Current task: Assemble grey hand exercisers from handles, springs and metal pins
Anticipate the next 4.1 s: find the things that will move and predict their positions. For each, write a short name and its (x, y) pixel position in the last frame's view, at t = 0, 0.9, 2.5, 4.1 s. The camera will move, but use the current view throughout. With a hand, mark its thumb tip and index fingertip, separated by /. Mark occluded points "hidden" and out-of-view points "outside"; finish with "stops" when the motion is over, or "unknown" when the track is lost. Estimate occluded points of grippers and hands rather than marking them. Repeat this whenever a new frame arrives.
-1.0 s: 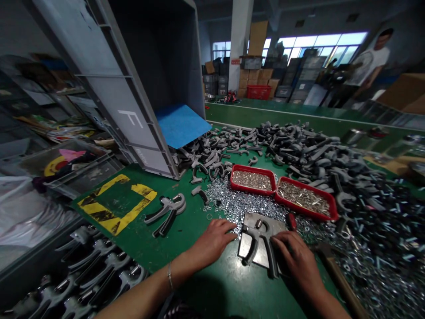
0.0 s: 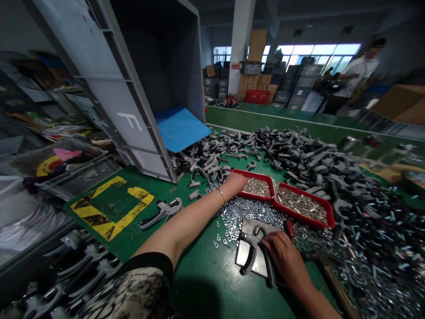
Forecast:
wooden-handled hammer: (333, 281) (333, 281) hidden (311, 261)
left hand: (248, 185)/(245, 183) (236, 218)/(235, 217) (251, 185)/(250, 186) (262, 222)/(260, 225)

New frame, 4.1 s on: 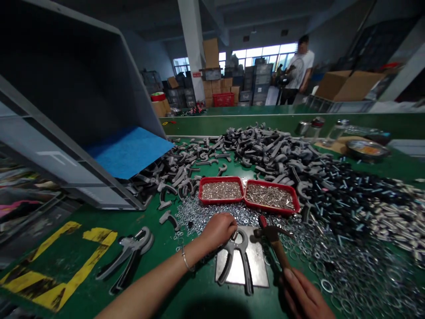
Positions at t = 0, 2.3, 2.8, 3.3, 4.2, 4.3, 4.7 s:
grey hand exerciser: (235, 253) (124, 253) stops
wooden-handled hammer: (280, 254) outside (301, 297) stops
grey and black short handle: (169, 219) (168, 212) (180, 229) (195, 250) (190, 287) (192, 289) (209, 280)
metal coil spring: hidden hidden hidden hidden (221, 291) (223, 292) (246, 289)
left hand: (236, 226)/(235, 230) (182, 212)/(176, 213) unknown
right hand: (288, 279)/(277, 278) (332, 297)/(331, 304) (390, 241)/(376, 232) unknown

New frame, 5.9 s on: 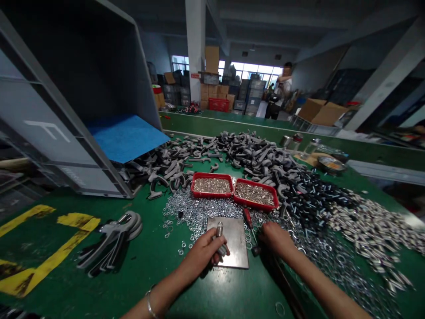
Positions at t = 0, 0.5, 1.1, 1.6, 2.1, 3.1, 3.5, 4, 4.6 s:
grey and black short handle: (221, 249) (222, 243) (223, 250) (225, 250) (230, 248) (223, 266) (218, 260) (220, 263) (221, 242)
metal coil spring: (220, 229) (216, 230) (218, 229) (224, 230) (225, 229) (225, 244) (217, 239) (217, 248) (218, 224)
black-knobbed adjusting screw: hidden hidden hidden hidden (246, 244) (233, 271) (228, 264) (228, 266) (231, 239)
left hand: (226, 235)/(224, 241) (226, 230)/(228, 231) (230, 235)/(230, 232) (235, 231)/(234, 238) (234, 230)/(239, 237) (230, 251)/(230, 259) (223, 244)/(222, 252) (224, 251)/(225, 255) (222, 223)/(224, 228)
right hand: (265, 236)/(264, 236) (237, 237)/(232, 241) (234, 259)/(230, 241) (308, 223)/(308, 223) (255, 253)/(255, 241) unknown

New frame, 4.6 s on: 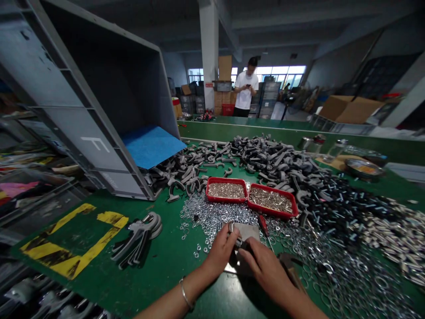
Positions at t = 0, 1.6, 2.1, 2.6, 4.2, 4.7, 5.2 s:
wooden-handled hammer: (294, 276) (294, 276) (289, 264) (284, 253) (280, 254) stops
grey and black short handle: (234, 248) (234, 237) (234, 237) (236, 240) (248, 250) hidden hidden
metal coil spring: (231, 229) (248, 236) (248, 236) (247, 237) (255, 236) hidden hidden
left hand: (235, 229)/(237, 234) (267, 202)/(264, 196) (253, 193)/(255, 193) (240, 226)/(236, 230) (245, 257)/(244, 232) (233, 170)/(232, 166) (240, 177)/(239, 173)
right hand: (242, 250)/(244, 256) (320, 282)/(313, 261) unknown

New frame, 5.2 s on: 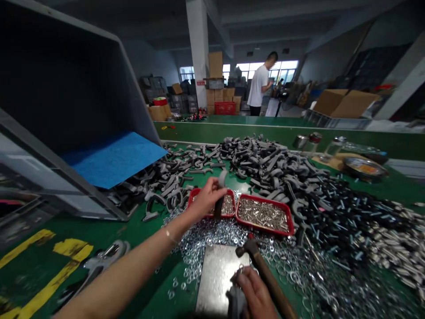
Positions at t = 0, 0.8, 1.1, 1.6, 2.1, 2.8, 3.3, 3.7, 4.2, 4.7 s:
wooden-handled hammer: (266, 274) (266, 274) (266, 274) (266, 274) (266, 274) (266, 274) (266, 274) (266, 274) (266, 274) (258, 302)
grey and black short handle: hidden outside outside outside (217, 303) (217, 303) (215, 305) (217, 301) (224, 293) (230, 294)
grey and black hooked handle: (220, 188) (216, 268) outside (228, 285) (216, 274) (216, 274) (223, 261) (223, 258) (223, 257) (223, 264)
metal coil spring: hidden (239, 311) outside (238, 288) (232, 274) (232, 274) (231, 273) stops

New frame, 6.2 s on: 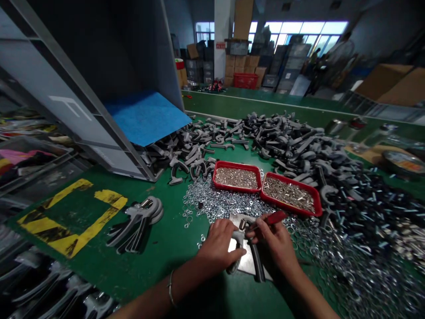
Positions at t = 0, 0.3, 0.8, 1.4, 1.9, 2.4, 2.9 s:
red-handled screwdriver: (272, 219) (268, 221) (278, 218) hidden hidden (291, 227) (291, 227)
left hand: (243, 251)/(239, 235) (244, 251)/(239, 235) (246, 252)/(240, 232) (230, 175)/(229, 174) (229, 174)/(231, 175) (230, 175)/(234, 175) (237, 230)/(237, 234)
right hand: (259, 220)/(259, 221) (253, 224)/(252, 225) (270, 230)/(270, 230) (250, 182)/(251, 185) (254, 177)/(254, 180) (260, 239)/(263, 244) (251, 240)/(246, 241)

